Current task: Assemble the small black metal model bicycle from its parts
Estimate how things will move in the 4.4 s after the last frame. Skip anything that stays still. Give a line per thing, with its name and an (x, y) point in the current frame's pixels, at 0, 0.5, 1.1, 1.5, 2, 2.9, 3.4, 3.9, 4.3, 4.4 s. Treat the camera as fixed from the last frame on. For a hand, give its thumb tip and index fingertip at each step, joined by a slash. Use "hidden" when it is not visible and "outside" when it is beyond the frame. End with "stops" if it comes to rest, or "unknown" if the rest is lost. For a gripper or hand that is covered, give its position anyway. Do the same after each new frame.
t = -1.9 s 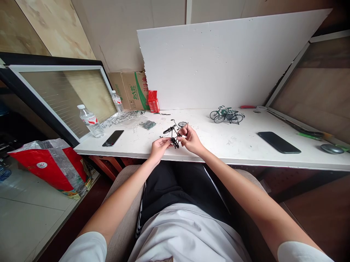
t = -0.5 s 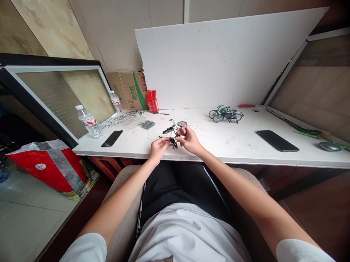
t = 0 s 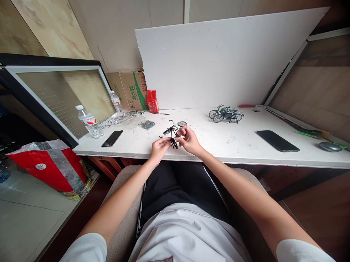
right hand: (175, 138)/(184, 135) (175, 137)/(185, 134) (176, 137)/(185, 134) (174, 138)/(184, 136) (183, 127)/(180, 135) (181, 126)/(178, 127) stops

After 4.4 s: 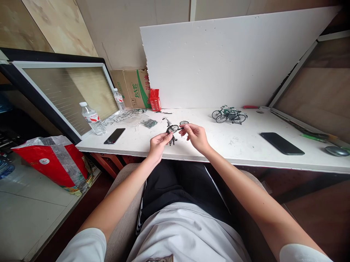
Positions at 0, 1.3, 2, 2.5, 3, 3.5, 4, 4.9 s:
right hand: (185, 124)/(180, 128) (183, 128)/(177, 131) (182, 130)/(183, 123) (184, 127)/(181, 126) (180, 131)/(183, 125) (180, 132)/(179, 129) (182, 130)/(179, 128) (180, 134)/(181, 127)

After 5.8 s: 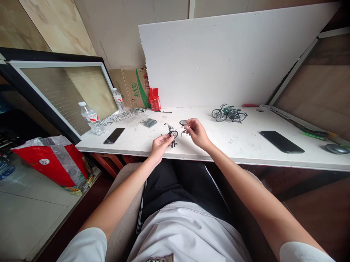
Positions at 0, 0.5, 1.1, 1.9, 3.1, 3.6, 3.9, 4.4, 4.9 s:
small thin screwdriver: (186, 127) (203, 130) hidden hidden hidden hidden hidden hidden hidden
right hand: (185, 127)/(186, 124) (203, 132)/(202, 129) (197, 131)/(196, 130) (192, 135)/(190, 131) (193, 134)/(190, 134) (193, 134)/(191, 134) (192, 131)/(191, 131) (191, 129)/(190, 127) (190, 130)/(189, 128)

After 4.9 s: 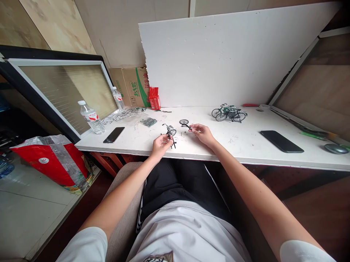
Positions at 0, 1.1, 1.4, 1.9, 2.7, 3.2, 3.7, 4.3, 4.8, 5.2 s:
black model bicycle frame: (171, 135) (156, 130) (151, 130) (152, 131) (154, 132) (157, 132) (166, 136) stops
left hand: (174, 140)/(171, 136) (161, 133)/(158, 130) (156, 131)/(152, 128) (156, 132)/(153, 130) (159, 134)/(156, 131) (162, 135)/(160, 133) (171, 141)/(168, 138) stops
right hand: (190, 129)/(189, 127) (197, 131)/(195, 128) (197, 130)/(194, 127) (174, 127)/(173, 126) (172, 126)/(170, 125) (172, 131)/(171, 130) (177, 143)/(175, 142) (175, 144)/(174, 144) (174, 145)/(172, 144) (175, 143)/(173, 141)

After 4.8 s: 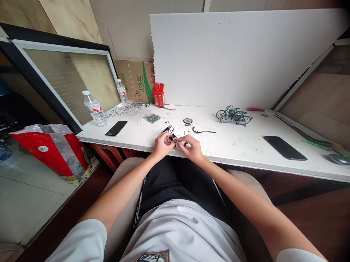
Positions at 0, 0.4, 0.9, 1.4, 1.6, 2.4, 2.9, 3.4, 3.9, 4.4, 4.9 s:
curved black model fender: (196, 132) (196, 132) (196, 132) (196, 132) (196, 132) (197, 131) (194, 130) (191, 139) (193, 136) (189, 132) (182, 136)
right hand: (178, 143)/(177, 142) (180, 141)/(177, 139) (178, 141)/(177, 140) (181, 141)/(180, 138) (183, 138)/(181, 136) (201, 134)/(196, 131) (198, 127)/(197, 127) (195, 134)/(192, 135) (187, 139)/(190, 132) (194, 135)/(189, 131) (190, 137)/(186, 138)

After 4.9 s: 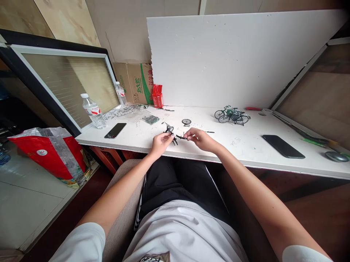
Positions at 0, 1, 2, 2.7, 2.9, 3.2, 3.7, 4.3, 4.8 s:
black model bicycle frame: (170, 133) (172, 134) (169, 126) (168, 123) (169, 123) (169, 122) (169, 125) stops
left hand: (174, 136)/(173, 136) (175, 137)/(175, 136) (172, 133)/(173, 128) (170, 132)/(172, 128) (170, 133)/(173, 128) (170, 133)/(173, 129) (171, 132)/(172, 125) (172, 131)/(172, 128) (172, 131)/(171, 129)
right hand: (189, 137)/(185, 138) (182, 142)/(177, 142) (180, 139)/(175, 139) (180, 138)/(178, 139) (181, 137)/(180, 140) (182, 137)/(183, 141) (180, 137)/(182, 139) (180, 138)/(180, 139) (179, 138)/(175, 138)

